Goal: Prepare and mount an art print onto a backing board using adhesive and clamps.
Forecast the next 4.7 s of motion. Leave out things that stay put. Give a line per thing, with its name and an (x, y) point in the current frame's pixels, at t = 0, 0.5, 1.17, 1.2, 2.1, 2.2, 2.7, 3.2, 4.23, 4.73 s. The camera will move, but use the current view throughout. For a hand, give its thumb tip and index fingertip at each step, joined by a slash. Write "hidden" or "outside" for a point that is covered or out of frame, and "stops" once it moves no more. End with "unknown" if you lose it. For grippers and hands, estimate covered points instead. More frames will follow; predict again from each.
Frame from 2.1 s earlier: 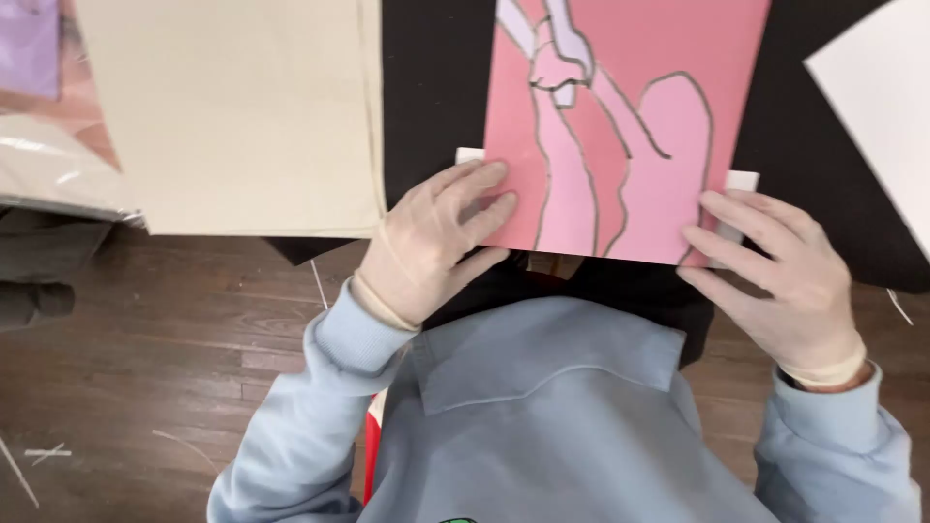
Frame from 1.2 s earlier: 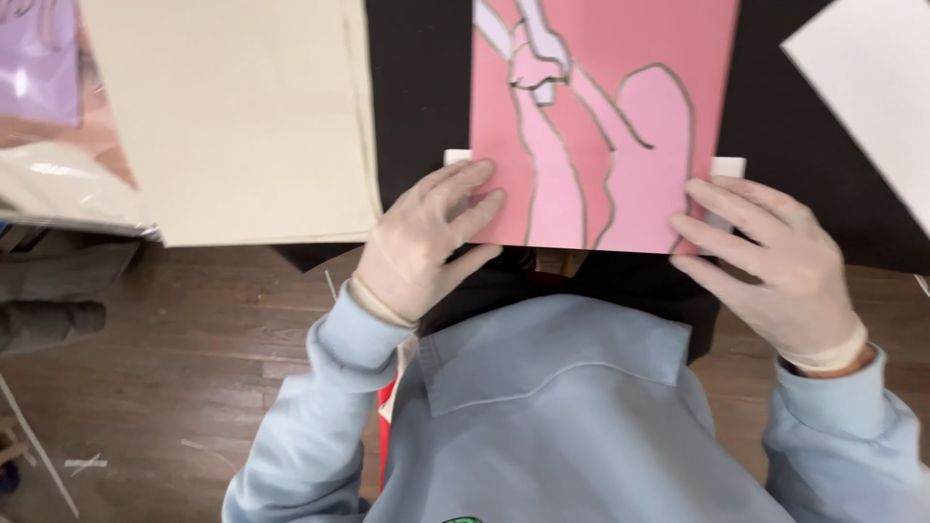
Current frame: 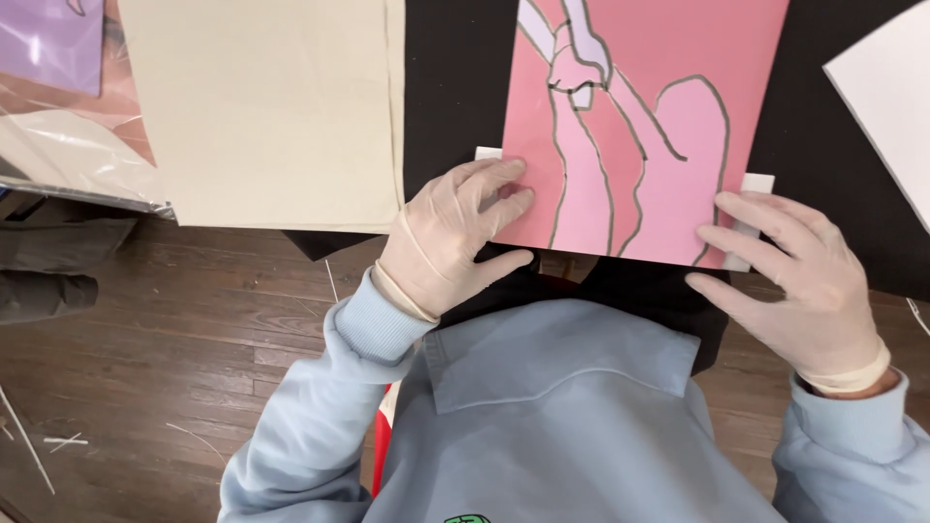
pink art print: (639, 99) (649, 79) (654, 81) (655, 82) (622, 141) stops
left hand: (522, 255)/(526, 194) (567, 237)/(537, 168) (579, 202)/(571, 164) (582, 200)/(574, 165) (588, 189)/(569, 108) (598, 207)/(570, 108) (596, 211)/(564, 102) (600, 212)/(568, 124) (597, 202)/(609, 150) (584, 224)/(586, 182)
right hand: (699, 278)/(705, 228) (679, 246)/(716, 210) (677, 245)/(711, 203) (676, 243)/(712, 203) (662, 236)/(667, 165) (666, 231)/(662, 165) (890, 262)/outside (922, 312)/outside unknown

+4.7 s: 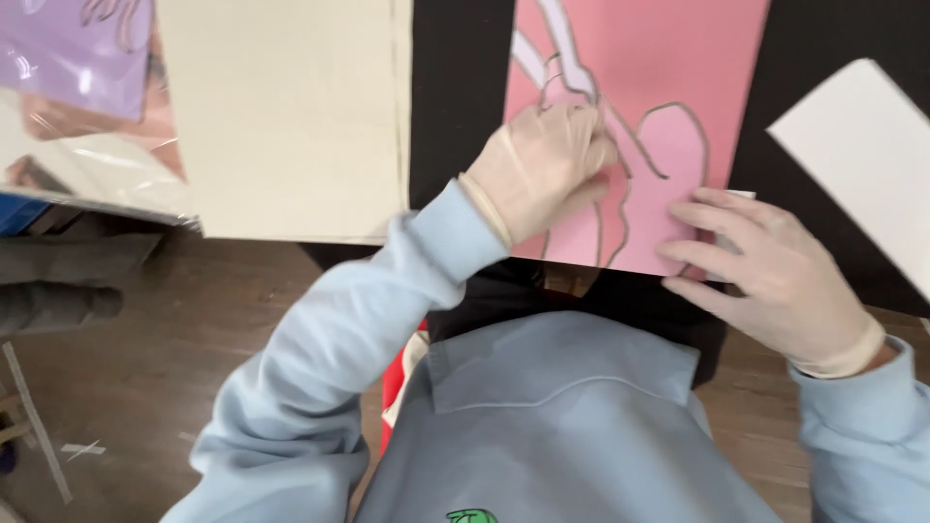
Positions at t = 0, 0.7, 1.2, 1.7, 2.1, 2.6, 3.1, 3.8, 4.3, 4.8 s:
pink art print: (629, 105) (614, 125) (621, 127) (633, 130) (635, 131) (631, 131) (628, 134) (607, 142) (610, 143) (624, 129)
left hand: (592, 199)/(595, 158) (506, 265)/(523, 223) (511, 262)/(528, 220) (510, 258)/(535, 217) (507, 258)/(536, 219) (506, 259)/(534, 219) (509, 258)/(535, 220) (499, 267)/(515, 232) (506, 261)/(521, 225) (512, 254)/(534, 217)
right hand: (673, 284)/(670, 251) (677, 289)/(667, 253) (678, 291)/(676, 249) (696, 286)/(690, 255) (696, 289)/(688, 261) (695, 290)/(687, 261) (692, 286)/(686, 262) (685, 290)/(678, 264) (680, 285)/(677, 259) (686, 277)/(690, 255)

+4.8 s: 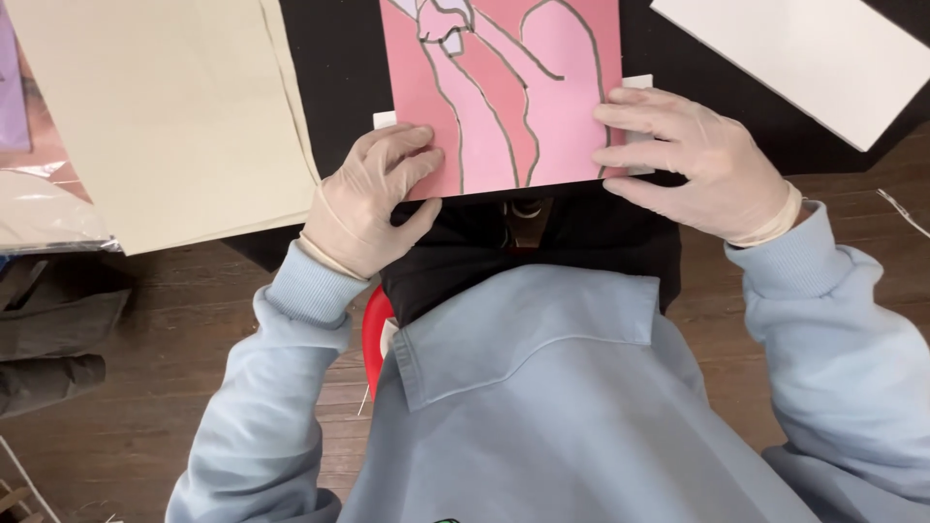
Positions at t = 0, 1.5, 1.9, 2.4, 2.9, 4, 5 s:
white board strip: (799, 51) (799, 51) (799, 51) (799, 51) (781, 82) (500, 188) (489, 190)
left hand: (430, 201)/(435, 154) (464, 177)/(450, 147) (465, 140)/(476, 112) (492, 131)/(484, 112) (485, 124)/(490, 116) (471, 166)/(495, 121) (477, 184)/(479, 138)
right hand: (610, 181)/(605, 156) (572, 194)/(562, 132) (573, 198)/(569, 139) (589, 185)/(570, 147) (792, 162)/(834, 87) (542, 235)/(515, 174) (574, 234)/(534, 162)

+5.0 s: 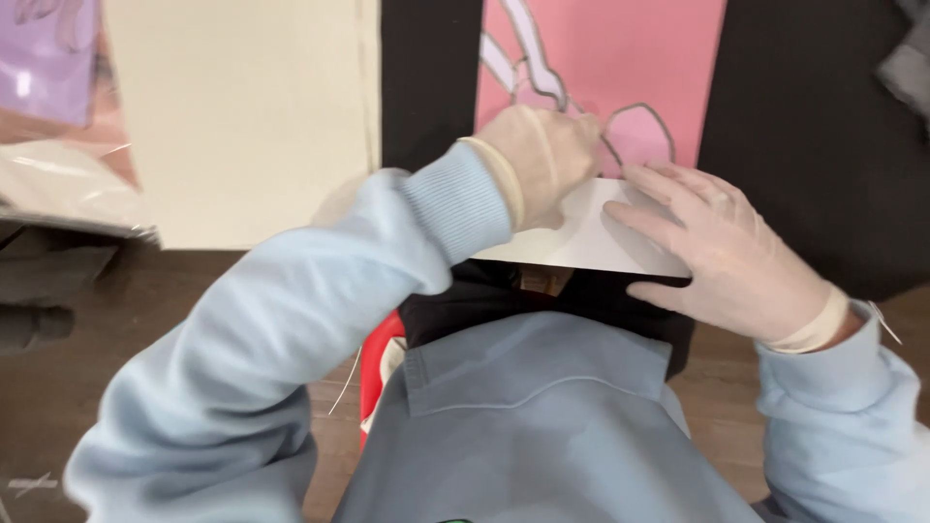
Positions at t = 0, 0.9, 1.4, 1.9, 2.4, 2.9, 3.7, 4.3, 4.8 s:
pink art print: (596, 105) (596, 105) (596, 105) (593, 87) (579, 82) (608, 89) (596, 77) stops
white board strip: (578, 225) (594, 220) (589, 213) (594, 224) (585, 223) (593, 241) (571, 217) (580, 206) (580, 206)
left hand: (548, 215)/(562, 173) (554, 205)/(562, 150) (556, 200)/(563, 160) (675, 88)/(692, 28) (662, 77)/(678, 13) (610, 120)/(570, 30) (544, 249)/(548, 201) (529, 246)/(528, 204) (558, 246)/(560, 197)
right hand: (640, 283)/(620, 208) (689, 279)/(672, 225) (601, 271)/(576, 215) (604, 261)/(592, 220) (590, 265)/(583, 224) (602, 277)/(565, 234) (593, 266)/(581, 189) outside outside

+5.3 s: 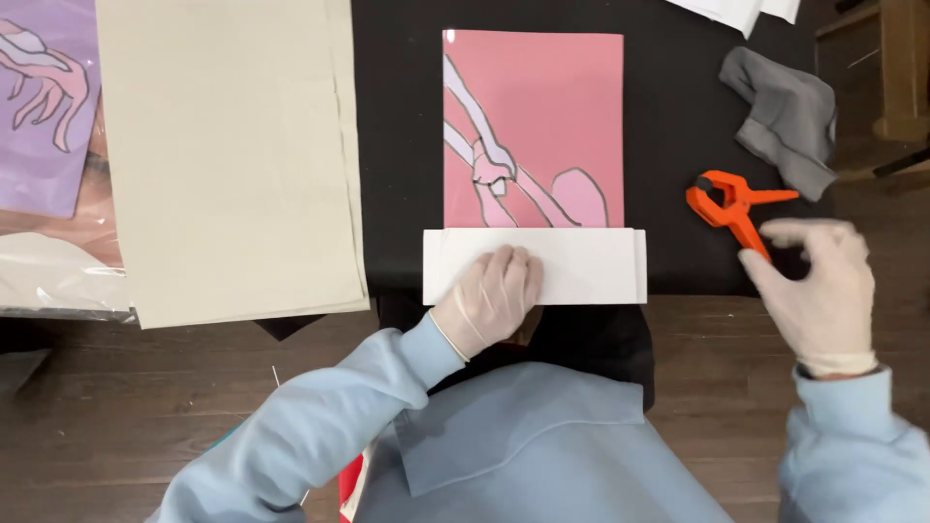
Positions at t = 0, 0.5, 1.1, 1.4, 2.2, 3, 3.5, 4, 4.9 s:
orange spring clamp: (734, 206) (747, 222) (603, 381) (597, 366) (601, 322) stops
left hand: (518, 283)/(528, 252) (516, 270)/(526, 255) (518, 275)/(528, 257) (517, 270)/(526, 255) (512, 267)/(524, 251) (516, 301)/(516, 275) (509, 283)/(503, 263) (493, 295)/(492, 285) (462, 293)/(496, 264)
right hand: (754, 251)/(778, 224) (737, 285)/(762, 229) (619, 422)/(583, 386) (592, 406)/(579, 374) (604, 355)/(586, 333) outside unknown

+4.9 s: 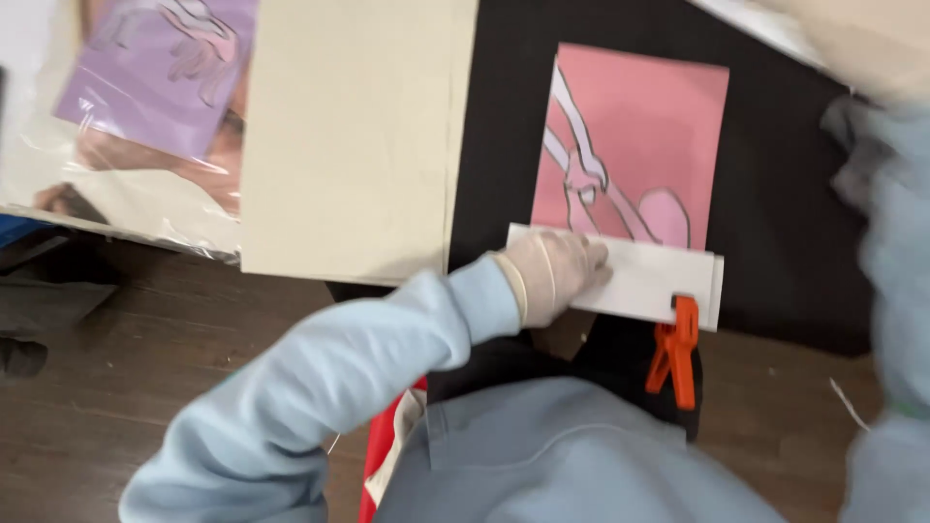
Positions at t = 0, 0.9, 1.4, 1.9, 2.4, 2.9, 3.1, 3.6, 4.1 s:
orange spring clamp: hidden (589, 338) (592, 332) (608, 312) stops
glossy white paper sheet: (756, 22) (756, 22) (756, 22) (756, 22) (756, 22) outside outside (683, 58) (683, 79)
left hand: (565, 291)/(603, 271) (568, 280)/(609, 272) (558, 292)/(613, 270) (601, 270)/(633, 257) (626, 296)/(640, 254) (663, 292)/(657, 245) (671, 291)/(660, 253) (670, 307)/(653, 276) (676, 287)/(657, 263)

